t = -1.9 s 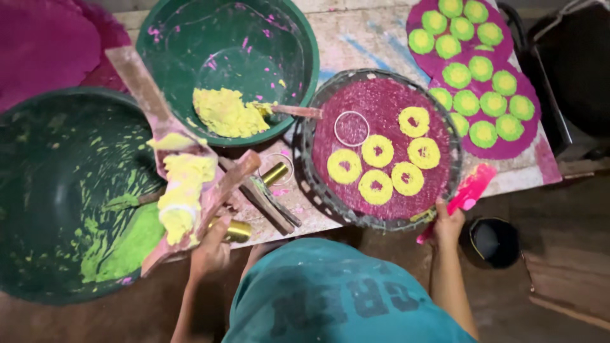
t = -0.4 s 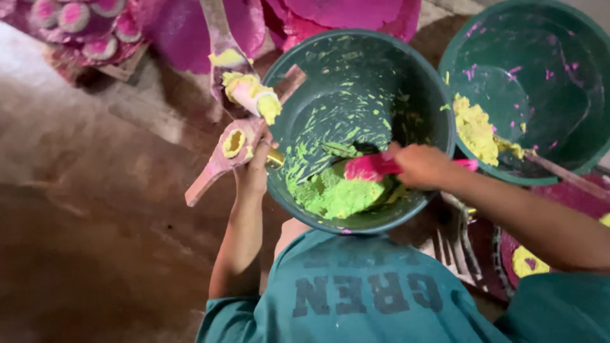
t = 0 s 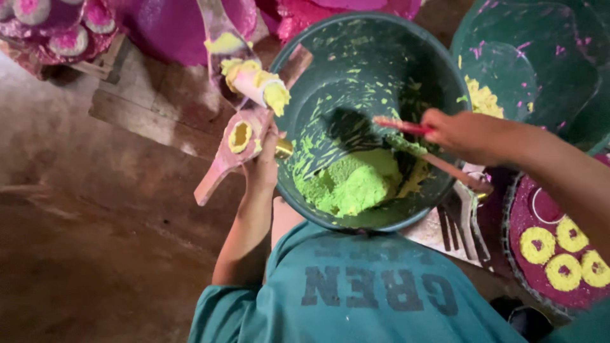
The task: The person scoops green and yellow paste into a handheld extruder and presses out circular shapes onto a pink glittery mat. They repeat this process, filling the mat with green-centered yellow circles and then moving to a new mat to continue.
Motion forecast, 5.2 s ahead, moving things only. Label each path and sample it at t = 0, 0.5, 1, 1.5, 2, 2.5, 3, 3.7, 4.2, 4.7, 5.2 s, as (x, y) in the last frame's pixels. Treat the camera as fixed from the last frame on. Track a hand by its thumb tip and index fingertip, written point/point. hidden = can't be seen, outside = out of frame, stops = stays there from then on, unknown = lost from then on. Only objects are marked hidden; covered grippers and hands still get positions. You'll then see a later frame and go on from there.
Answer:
wooden extruder press with brass barrel: (248, 116) (253, 123) (257, 123) (262, 116) (260, 114) (259, 109) (257, 98) (262, 96) (421, 160) (362, 123) (353, 129)
pink plastic spatula: (419, 130) (384, 118) (374, 106) (332, 122) (350, 136) (323, 144) (486, 103) (480, 139) (572, 115) (470, 83) (429, 80)
left hand: (273, 134)/(271, 117) (279, 138)/(275, 129) (285, 142)/(276, 137) (286, 137)/(280, 132) (282, 136)/(279, 133) (281, 129)/(279, 125) (277, 117)/(276, 110) (279, 121)/(280, 111) (412, 191)/(424, 188) (359, 160)/(372, 147) (356, 161)/(368, 146)
right hand: (432, 142)/(435, 136) (380, 121)/(381, 119) (353, 134)/(356, 129) (327, 141)/(320, 140) (338, 160)/(332, 159) (322, 172)/(315, 175) (457, 129)/(457, 128) (450, 162)/(452, 161) (531, 122)/(524, 123) (443, 109)/(447, 104) (413, 112)/(417, 111)

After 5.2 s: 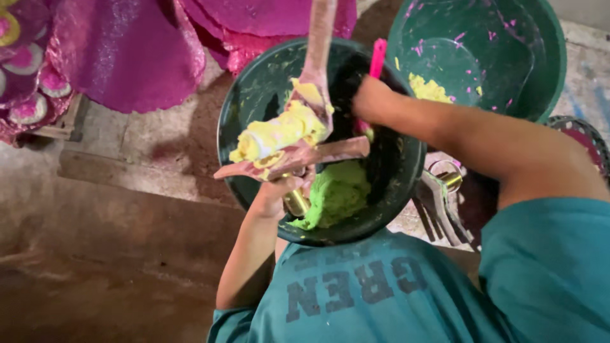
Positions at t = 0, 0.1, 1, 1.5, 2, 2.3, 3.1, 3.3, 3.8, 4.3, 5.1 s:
wooden extruder press with brass barrel: (291, 151) (292, 153) (295, 168) (287, 163) (288, 161) (287, 161) (307, 186) (326, 179) (263, 193) (211, 191) (415, 45)
pink plastic spatula: (372, 86) (377, 93) (402, 132) (383, 187) (356, 195) (411, 176) (432, 151) (417, 156) (401, 123) stops
wooden spoon coated in yellow paste: (511, 132) (511, 132) (511, 132) (511, 132) (511, 132) (511, 132) (511, 132) (511, 132) (511, 132) (511, 132) (496, 117)
wooden stick coated in green paste: (357, 209) (357, 209) (357, 209) (357, 209) (357, 209) (357, 209) (357, 209) (357, 209) (357, 209) (360, 175) hidden
left hand: (297, 182)/(309, 164) (297, 185)/(309, 162) (300, 197)/(312, 158) (301, 195)/(311, 173) (298, 195)/(311, 169) (297, 195)/(307, 170) (308, 228)/(338, 184) (336, 217)/(350, 200) (278, 240)/(294, 220) (242, 226)/(238, 187) (426, 76)/(422, 66)
right hand: (363, 118)/(367, 117) (368, 130)/(373, 129) (380, 158)/(376, 155) (387, 225)/(378, 215) (356, 229)/(351, 221) (384, 194)/(368, 196) (406, 172)/(396, 170) (405, 169)/(404, 166) (390, 133)/(392, 132) (349, 184)/(350, 177) (544, 123)/(539, 112)

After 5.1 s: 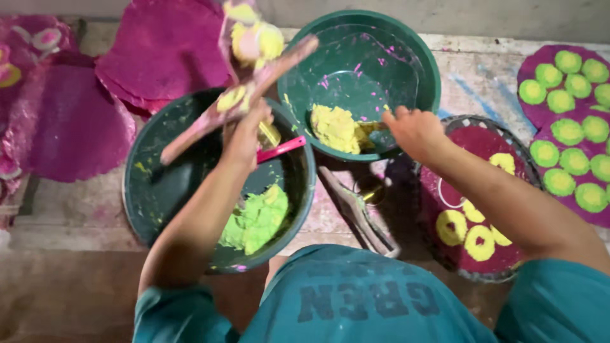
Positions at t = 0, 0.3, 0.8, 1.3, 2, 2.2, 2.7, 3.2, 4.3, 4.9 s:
wooden extruder press with brass barrel: (244, 88) (265, 60) (281, 48) (293, 47) (326, 111) (332, 114) (318, 111) (315, 109) (320, 94) (315, 67)
wooden spoon coated in yellow paste: (396, 124) (394, 106) (377, 121) (408, 123) (429, 123) (447, 116) (465, 110) (467, 122) (424, 107) (382, 120)
left hand: (264, 111)/(262, 103) (284, 77)/(281, 74) (297, 65)/(282, 60) (312, 62)/(297, 46) (338, 121)/(344, 103) (338, 109)/(341, 90) (329, 121)/(329, 99) (331, 109)/(340, 92) (340, 91)/(332, 77) (329, 78)/(319, 47)
right hand: (400, 127)/(395, 117) (414, 114)/(396, 103) (371, 128)/(345, 118) (426, 132)/(411, 117) (429, 132)/(409, 119) (437, 123)/(410, 106) (476, 113)/(448, 99) (463, 140)/(436, 118) (423, 113)/(399, 95) (388, 131)/(383, 109)

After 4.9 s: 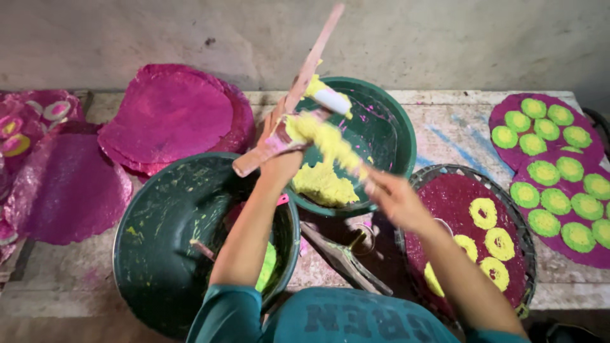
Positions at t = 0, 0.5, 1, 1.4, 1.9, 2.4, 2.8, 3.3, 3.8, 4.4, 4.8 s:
wooden extruder press with brass barrel: (294, 126) (260, 95) (392, 215) (381, 301) (409, 296) outside (588, 314) outside outside outside (526, 302)
wooden spoon coated in yellow paste: (362, 171) (350, 182) (352, 185) stops
round woven tray with pink glittery mat: (465, 243) (465, 243) (465, 243) (465, 243) (465, 243) (465, 243) (475, 252) (492, 262) (504, 261) (483, 244) (483, 244)
thin white guide ring: (440, 233) (440, 233) (440, 233) (440, 233) (440, 233) (440, 233) (440, 233) (440, 233) (440, 233) (471, 280) (471, 279)
left hand: (308, 135)/(297, 109) (275, 107)/(256, 94) (376, 248)/(389, 219) (407, 300)/(409, 287) (398, 306)/(411, 280) (356, 201)/(359, 198) (395, 213)/(398, 209) (403, 266)/(412, 265) (432, 289)/(407, 258) (467, 306)/(462, 249) (453, 235)/(500, 224)
right hand: (367, 184)/(361, 162) (356, 195)/(347, 176) (467, 175)/(444, 119) (448, 341)/(432, 334) outside/(426, 313) outside (540, 336)/(534, 323) (569, 319)/(581, 307) (588, 310)/outside outside (577, 322)/(523, 339)

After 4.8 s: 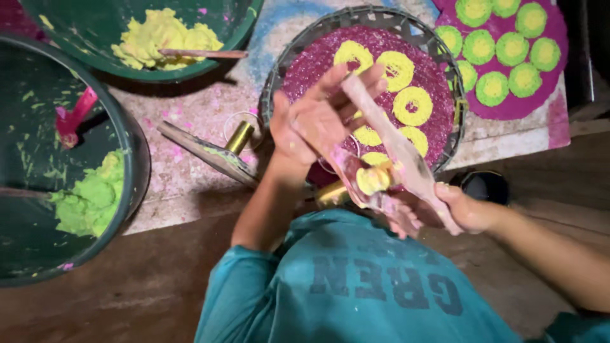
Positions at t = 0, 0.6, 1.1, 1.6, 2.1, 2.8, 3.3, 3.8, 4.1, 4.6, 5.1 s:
wooden extruder press with brass barrel: (381, 171) (378, 141) (369, 143) (348, 138) (465, 130) (516, 147) (390, 122) (348, 84) (357, 78) (342, 84) (358, 59)
thin white guide ring: (340, 152) (340, 152) (340, 152) (340, 152) (339, 152) (336, 106) stops
left hand: (274, 100)/(344, 71) (287, 94)/(295, 81) (284, 92)/(293, 86) (254, 76)/(271, 76) (341, 161)/(327, 103) (340, 132)/(323, 67) (299, 65)/(361, 44) (254, 30)/(277, 39) (275, 34)/(290, 41) (256, 30)/(277, 42) (291, 27)/(313, 30)
right hand: (439, 180)/(391, 207) (421, 148)/(400, 182) (405, 151)/(406, 187) (382, 150)/(389, 181) (533, 155)/(461, 150) (566, 201)/(475, 157) (437, 138)/(398, 154) (380, 93)/(388, 128) (384, 89)/(403, 115) (370, 91)/(385, 122) (389, 81)/(384, 88)

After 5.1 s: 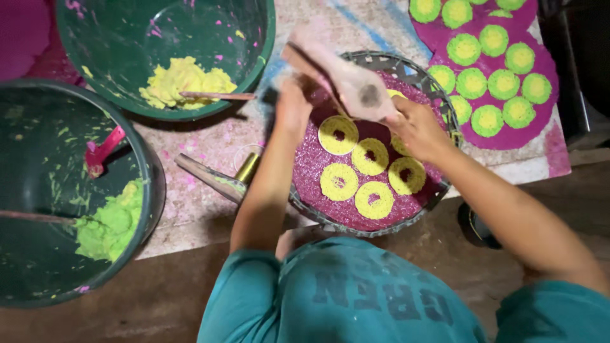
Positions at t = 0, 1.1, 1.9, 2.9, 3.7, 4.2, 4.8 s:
wooden extruder press with brass barrel: (357, 93) (497, 167) outside outside (161, 173) (152, 195) (87, 142)
wooden spoon coated in yellow paste: (215, 95) (215, 95) (215, 95) (210, 84) (214, 180) (226, 204) (191, 205)
thin white guide ring: (337, 135) (306, 161) stops
left hand: (296, 66)/(317, 67) (322, 181)/(288, 131) outside/(339, 333) (41, 125)/(14, 106) (165, 192)/(162, 157) (170, 202)/(154, 170) (117, 152)/(72, 123)
right hand: (385, 112)/(383, 118) (492, 220)/(478, 190) outside/(419, 331) (207, 93)/(204, 82) (202, 206)/(154, 190) (194, 233)/(169, 209) (208, 224)/(183, 199)

